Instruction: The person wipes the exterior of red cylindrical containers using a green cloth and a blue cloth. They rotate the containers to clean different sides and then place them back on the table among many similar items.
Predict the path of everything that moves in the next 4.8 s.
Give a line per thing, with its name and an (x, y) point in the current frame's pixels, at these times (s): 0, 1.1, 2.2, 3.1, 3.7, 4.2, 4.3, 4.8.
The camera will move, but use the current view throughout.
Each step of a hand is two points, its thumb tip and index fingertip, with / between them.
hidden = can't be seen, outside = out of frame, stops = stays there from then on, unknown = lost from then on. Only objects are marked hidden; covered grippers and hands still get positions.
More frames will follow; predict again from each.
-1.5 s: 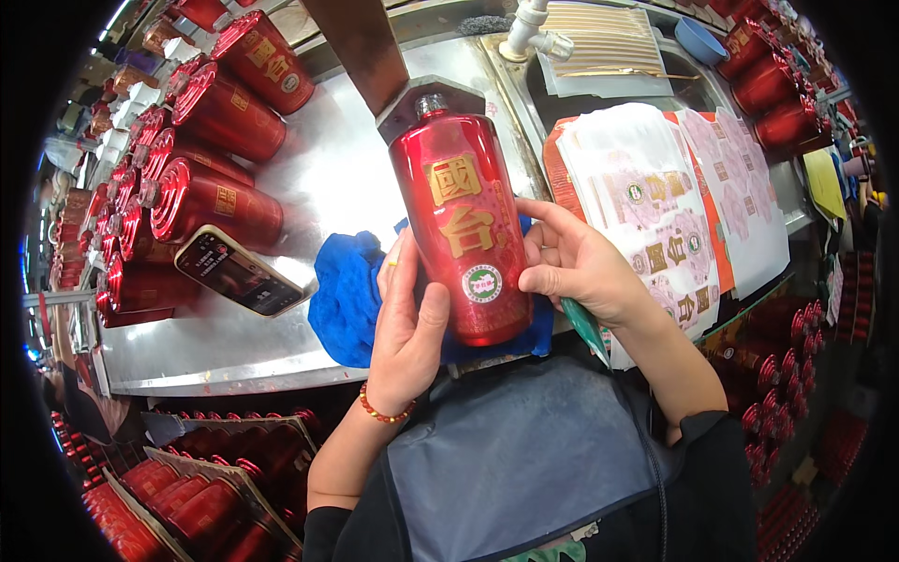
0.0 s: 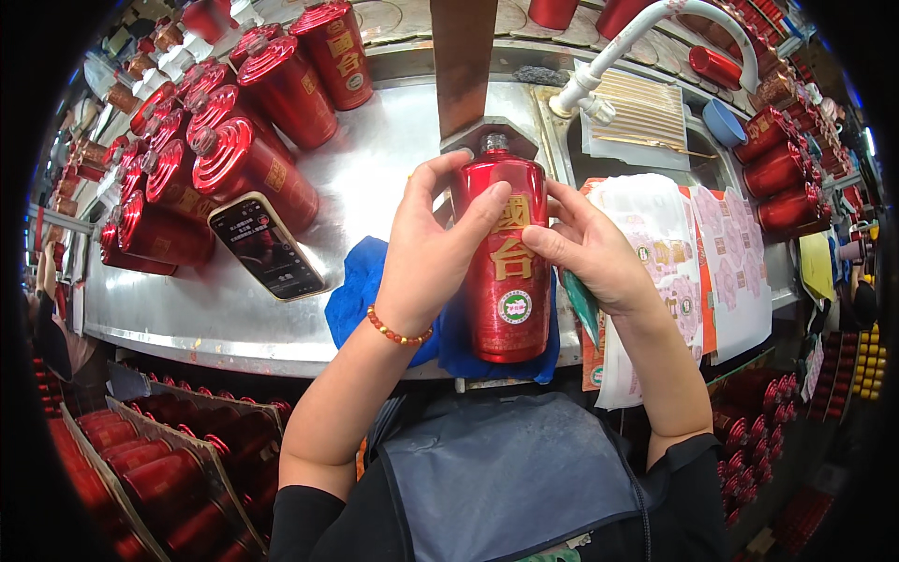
green squeegee: (580, 302) (576, 264) (561, 170) (556, 164) (560, 151) (575, 187) (581, 202) (577, 242)
left hand: (502, 191)/(468, 161) (492, 185)/(477, 162) (517, 197)/(484, 166) (529, 208)/(494, 172) (539, 231)/(474, 158) (555, 301)/(477, 194) (552, 321)/(475, 210) (521, 358)/(455, 225)
right hand: (523, 229)/(527, 180) (517, 182)/(522, 153) (552, 172)/(539, 137) (549, 173)/(544, 153) (547, 171)/(541, 149) (564, 186)/(569, 170) (567, 194)/(575, 183) (574, 226)/(575, 223)

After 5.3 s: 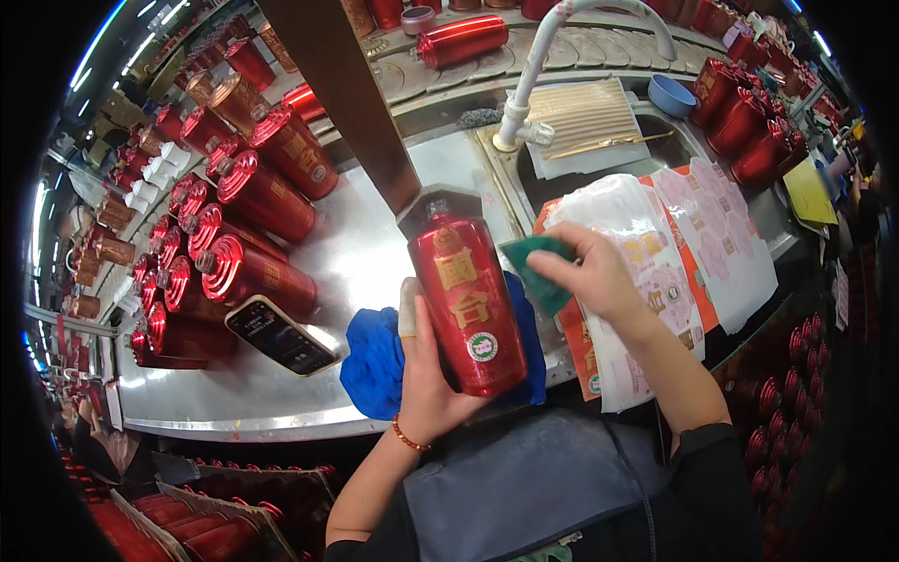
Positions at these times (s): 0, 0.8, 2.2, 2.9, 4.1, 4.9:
red bottle with gold lettering: (468, 302) (473, 295) (481, 294) (485, 292) (484, 301) (481, 305)
green squeegee: (539, 270) (549, 370) (530, 374) (507, 406) (492, 225) (474, 225)
left hand: (502, 376)/(414, 293) (499, 375)/(425, 288) (503, 363)/(443, 290) (505, 379)/(437, 297) stops
right hand: (534, 257)/(534, 250) (570, 386)/(548, 377) (554, 385)/(517, 364) (530, 402)/(501, 404) (491, 239)/(476, 217) (472, 239)/(467, 216)

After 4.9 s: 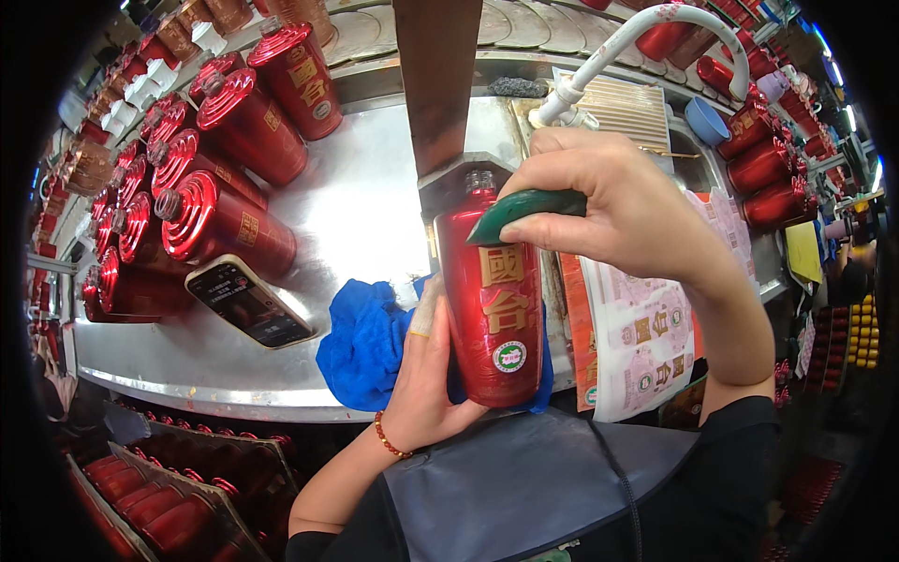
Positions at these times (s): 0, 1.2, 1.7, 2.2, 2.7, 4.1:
green squeegee: (523, 214) (596, 227) (557, 366) (577, 390) (535, 378) (533, 338)
left hand: (500, 388)/(450, 289) (493, 382)/(441, 288) (496, 375)/(445, 280) (495, 368)/(446, 279) (506, 370)/(460, 283) (447, 391)/(410, 318)
right hand: (519, 230)/(513, 200) (586, 235)/(585, 215) (571, 383)/(557, 369) (572, 395)/(574, 379) (560, 398)/(541, 382) (557, 342)/(530, 316)

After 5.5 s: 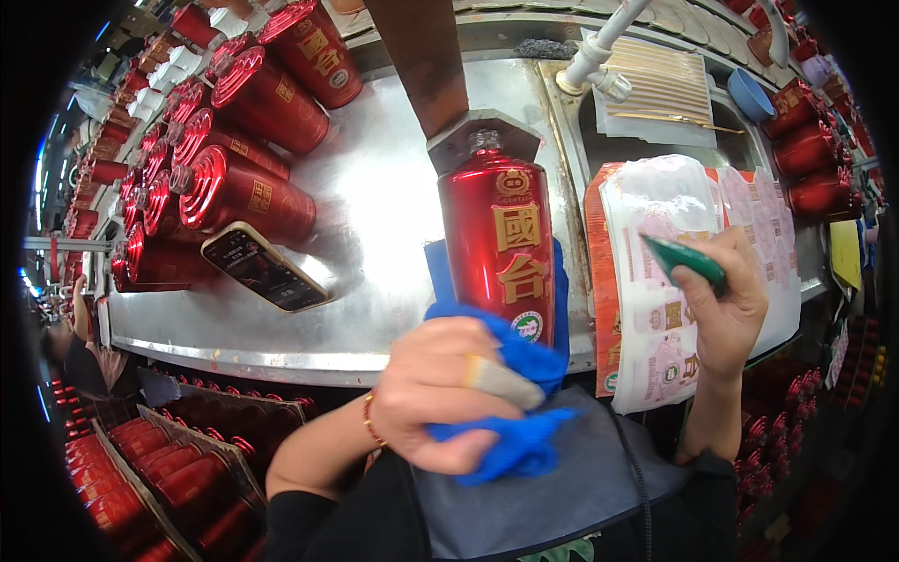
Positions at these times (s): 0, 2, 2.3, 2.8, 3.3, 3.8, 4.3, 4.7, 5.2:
red bottle with gold lettering: (500, 246) (494, 260) (502, 261) (482, 266) (500, 265) stops
green squeegee: (684, 263) (685, 199) (761, 235) (729, 157) (764, 168) (744, 365) (723, 432) (689, 361) (596, 420)
crumpled blue cloth: (503, 400) (371, 305) stops
thin gold decal strip: (674, 121) (674, 121) (674, 121) (662, 119) (683, 121) (676, 279) (604, 416) (563, 344) (523, 370)
left hand: (487, 432)/(512, 414) (505, 361)/(421, 257) (506, 356)/(518, 280) (488, 354)/(432, 266) (502, 359)/(477, 267) (645, 369)/(667, 258) (530, 434)/(523, 420) (492, 396)/(491, 391) (482, 376)/(478, 373)
right hand: (667, 273)/(682, 246) (681, 193)/(688, 165) (769, 186)/(750, 195) (716, 130)/(718, 123) (745, 134)/(748, 127) (708, 301)/(711, 291) (681, 406)/(688, 392) (670, 310)/(678, 293) (554, 379)/(561, 370)

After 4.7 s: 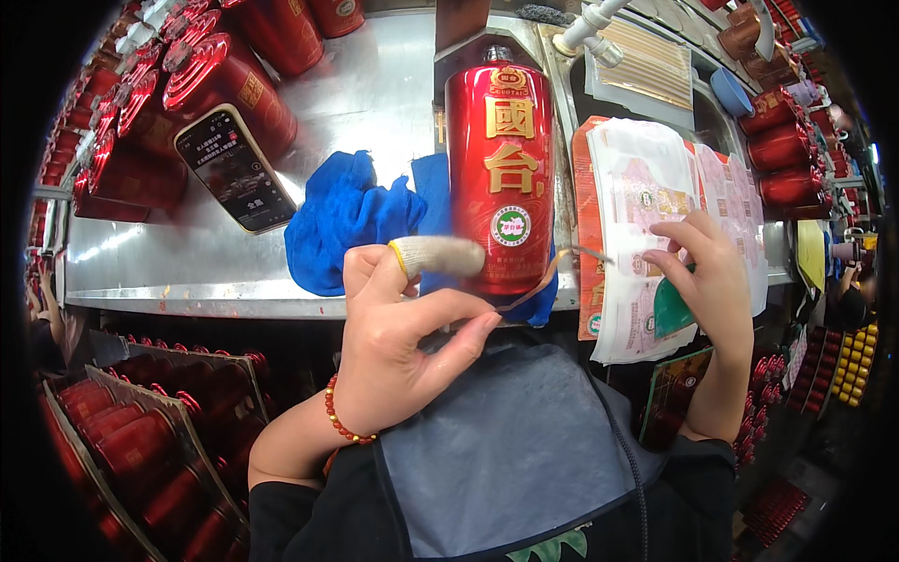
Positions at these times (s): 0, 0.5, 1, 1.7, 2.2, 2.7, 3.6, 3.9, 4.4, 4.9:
green squeegee: (673, 305) (591, 352) (599, 343) (603, 341) (603, 348) (593, 347) (600, 337) (606, 336) (598, 336) (597, 352)
thin gold decal strip: (551, 271) (508, 297) (502, 288) (511, 286) (527, 287) (520, 288) (507, 286) (496, 286) (503, 286) (516, 290)
left hand: (474, 325)/(476, 317) (462, 305)/(459, 300) (448, 296)/(439, 247) (493, 279)/(465, 194) (498, 285)/(460, 196) (486, 285)/(455, 205) (488, 339)/(509, 311) (465, 331)/(480, 305) (507, 335)/(536, 317) (500, 280)/(503, 197)
right hand: (653, 253)/(659, 238) (542, 306)/(550, 297) (557, 277)/(565, 281) (568, 277)/(574, 284) (570, 285)/(573, 289) (557, 286)/(561, 289) (566, 278)/(576, 283) (574, 278)/(583, 285) (560, 280)/(571, 286) (558, 295)/(568, 300)

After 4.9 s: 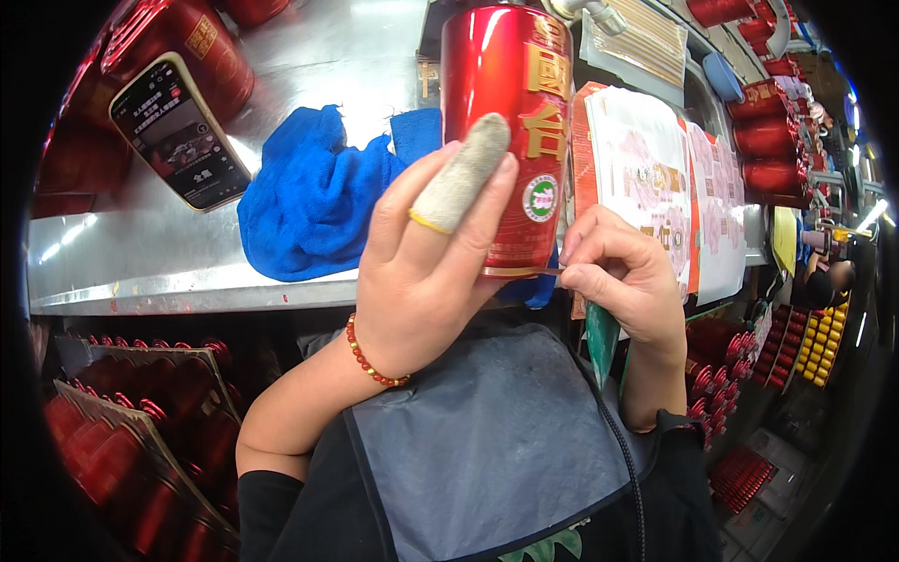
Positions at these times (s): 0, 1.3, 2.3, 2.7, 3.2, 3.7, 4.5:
green squeegee: (601, 337) (592, 325) (583, 325) (579, 326) (577, 327) (579, 334) (580, 325)
thin gold decal strip: (520, 271) (510, 275) (504, 276) (493, 276) stops
left hand: (492, 255)/(512, 163) (507, 266)/(482, 145) (496, 270)/(499, 189) (482, 286)/(451, 204) (490, 294)/(535, 271) (490, 286)/(437, 155) (506, 280)/(463, 139)
right hand: (560, 275)/(569, 280) (548, 265)/(556, 267) (538, 265)/(549, 268) (532, 266)/(544, 269) (530, 266)/(542, 269) (534, 269)/(545, 274) (540, 259)/(546, 252)

